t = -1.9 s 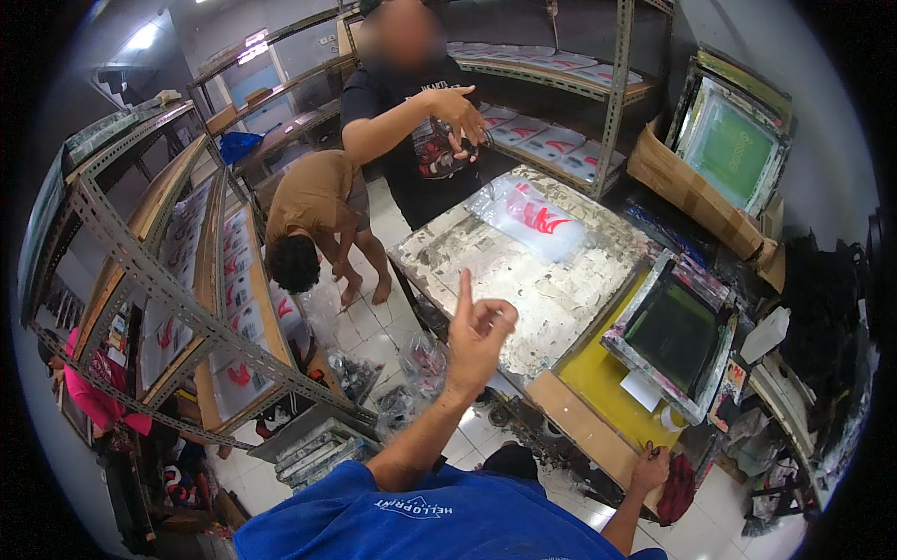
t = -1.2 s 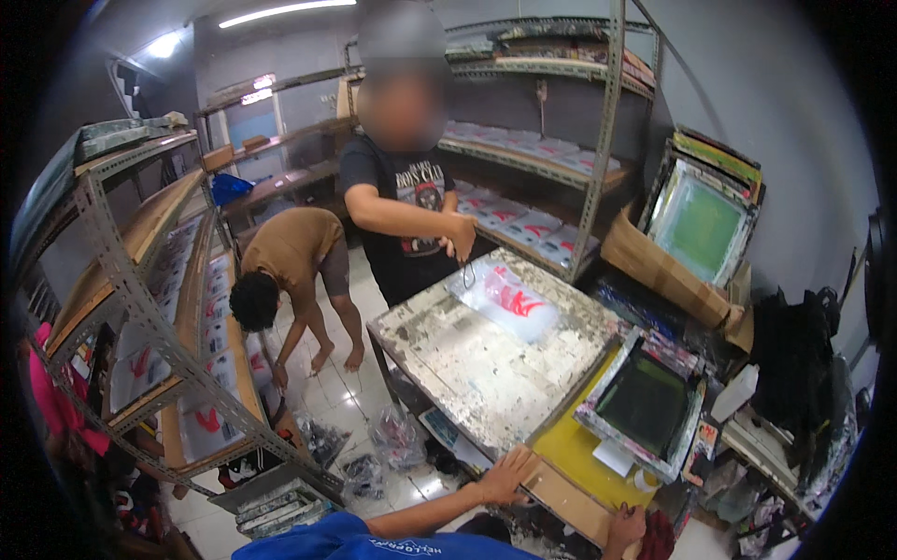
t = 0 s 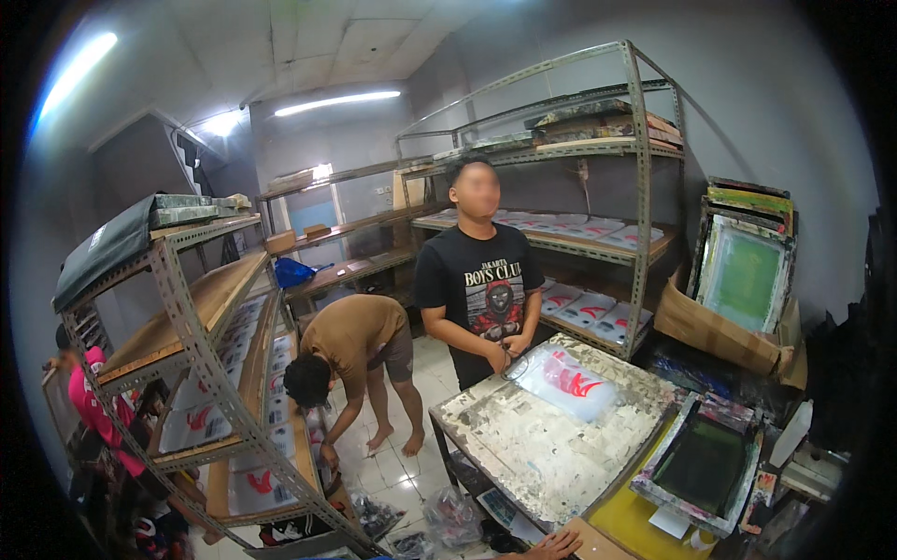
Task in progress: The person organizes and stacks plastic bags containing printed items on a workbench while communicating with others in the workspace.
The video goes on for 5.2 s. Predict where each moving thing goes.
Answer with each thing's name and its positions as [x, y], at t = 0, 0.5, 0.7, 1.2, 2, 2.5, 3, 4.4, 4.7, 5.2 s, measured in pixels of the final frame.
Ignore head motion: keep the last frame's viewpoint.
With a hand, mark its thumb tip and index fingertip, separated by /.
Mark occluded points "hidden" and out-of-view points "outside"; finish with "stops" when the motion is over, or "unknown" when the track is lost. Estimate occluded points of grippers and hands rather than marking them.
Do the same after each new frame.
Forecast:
left hand: outside/[578, 541] outside/[575, 542] outside/[580, 543] outside/[582, 544] outside/[585, 539] outside outside [447, 559]/outside [461, 548]/[453, 550] [481, 559]/outside

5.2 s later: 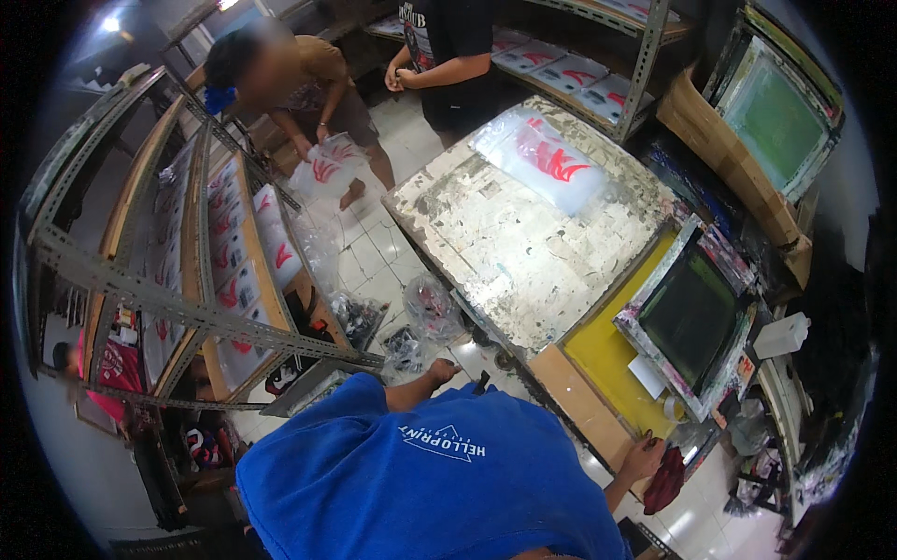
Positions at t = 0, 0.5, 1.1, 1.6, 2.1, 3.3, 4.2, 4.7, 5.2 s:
stack of clear plastic bags with red print: [328, 168] [328, 168] [328, 168] [328, 168] [328, 168] [557, 160] [556, 150] [552, 143] [559, 156]
left hand: [463, 367]/[453, 369] [489, 410]/[479, 400] [482, 404]/[470, 396] [495, 306]/[480, 289] [513, 208]/[469, 209] [577, 223]/[534, 199] [566, 240]/[547, 205] [564, 239]/[552, 211] [554, 251]/[547, 230]
right hand: [650, 433]/[657, 440] [641, 431]/[647, 435] [638, 432]/[645, 435] [638, 435]/[645, 440] [593, 292]/[610, 273] [594, 215]/[616, 205] [601, 227]/[624, 217] [603, 229]/[629, 222] [604, 232]/[629, 225]

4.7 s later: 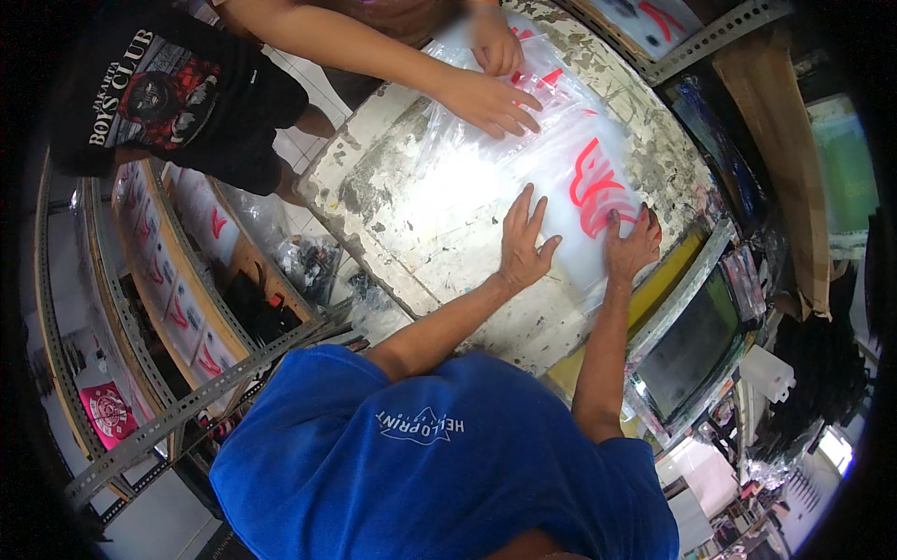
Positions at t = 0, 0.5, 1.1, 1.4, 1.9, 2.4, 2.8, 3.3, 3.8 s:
stack of clear plastic bags with red print: [582, 196] [585, 216] [599, 229] stops
clear zip bag with red print: hidden hidden hidden hidden hidden hidden [554, 94] [583, 127] [594, 122]
left hand: [558, 239]/[545, 198] [541, 248]/[534, 219] [542, 253]/[535, 228] [541, 252]/[536, 230] [539, 251]/[535, 233] [538, 250]/[535, 232] [539, 250]/[535, 232] [534, 256]/[531, 234] [456, 231]/[448, 210]
right hand: [611, 212]/[647, 205] [610, 213]/[645, 206] [620, 178]/[631, 165] [609, 154]/[615, 148] [611, 157]/[615, 147] [598, 151]/[606, 141] [597, 147]/[604, 142] [630, 183]/[640, 163] [646, 172]/[662, 158]

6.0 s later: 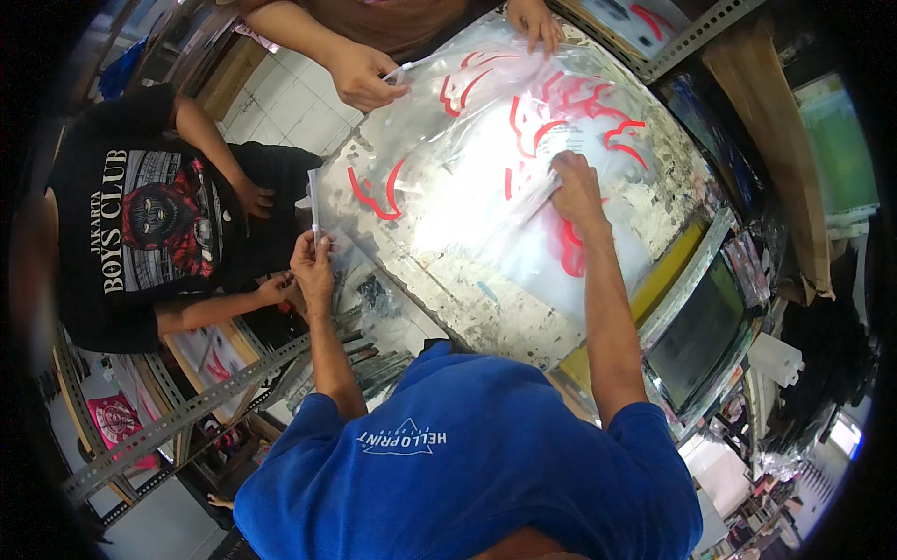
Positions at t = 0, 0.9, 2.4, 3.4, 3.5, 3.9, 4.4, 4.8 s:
clear zip bag with red print: [381, 196] [395, 262] [399, 255] [523, 220] [523, 220] hidden hidden hidden
clear zip bag with red print: [530, 133] [530, 133] [530, 133] [482, 124] [427, 102] [365, 156] [522, 230] [532, 234]
left hand: [324, 237]/[324, 231] [302, 285]/[301, 264] [334, 259]/[218, 234] [420, 142]/[419, 139] [380, 146]/[383, 141] [254, 259]/[263, 219] [436, 238]/[425, 224] [356, 155]/[309, 159]
right hand: [560, 188]/[553, 167] [482, 255]/[484, 220] [457, 251]/[446, 235] [564, 177]/[565, 142] [558, 176]/[568, 139] [503, 177]/[514, 129] [583, 262]/[586, 253] [600, 259]/[630, 234]

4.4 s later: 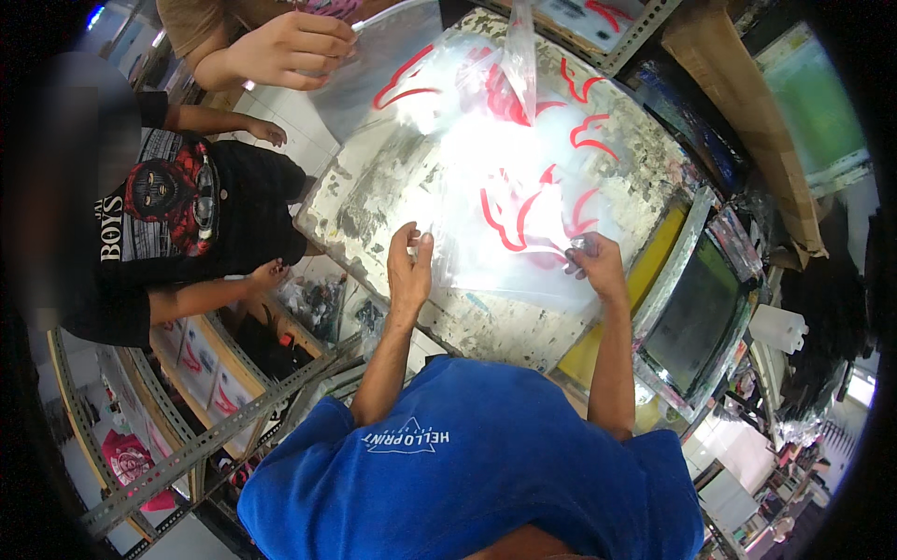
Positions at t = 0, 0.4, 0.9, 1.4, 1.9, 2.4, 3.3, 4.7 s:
left hand: [424, 236]/[413, 226] [348, 151]/[304, 159] [258, 129]/[201, 139] [243, 165]/[218, 171] [465, 248]/[420, 217] [482, 237]/[450, 217] [473, 241]/[453, 224] [459, 229]/[442, 199]
right hand: [570, 252]/[571, 243] [586, 249]/[612, 221] [584, 55]/[579, 14] [557, 8]/outside [542, 216]/[558, 172] [524, 222]/[540, 186] [555, 220]/[569, 179] [564, 256]/[570, 246]

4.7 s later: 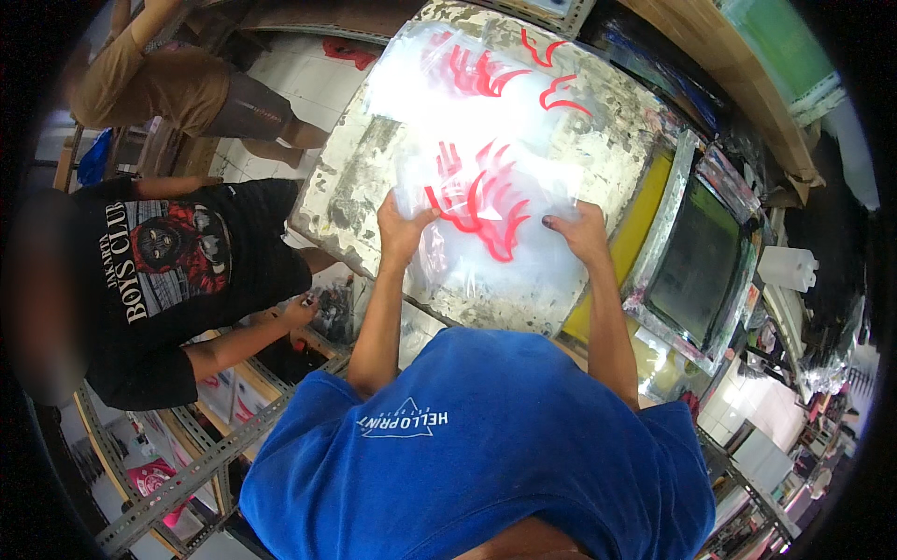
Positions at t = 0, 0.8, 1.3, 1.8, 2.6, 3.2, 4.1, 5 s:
stack of clear plastic bags with red print: [488, 213] [478, 204] [471, 232] [470, 237] [467, 234] [468, 233] [463, 176] [504, 109]
clear zip bag with red print: [563, 98] [563, 98] [547, 95] [546, 98] [513, 96] [495, 102] hidden hidden
clear zip bag with red print: [541, 50] [541, 50] [541, 50] [543, 73] [516, 84] [494, 93] hidden hidden
left hand: [439, 212]/[419, 186] [425, 206]/[409, 191] [420, 221]/[410, 204] [422, 224]/[415, 207] [422, 223]/[416, 206] [422, 222]/[417, 203] [416, 158]/[410, 126] [423, 104]/[382, 123]
right hand: [548, 221]/[554, 209] [556, 217]/[572, 199] [545, 131]/[563, 104] [545, 119]/[550, 117] [502, 141]/[496, 131] [507, 157]/[496, 151] [534, 179]/[528, 140] [469, 75]/[486, 50]

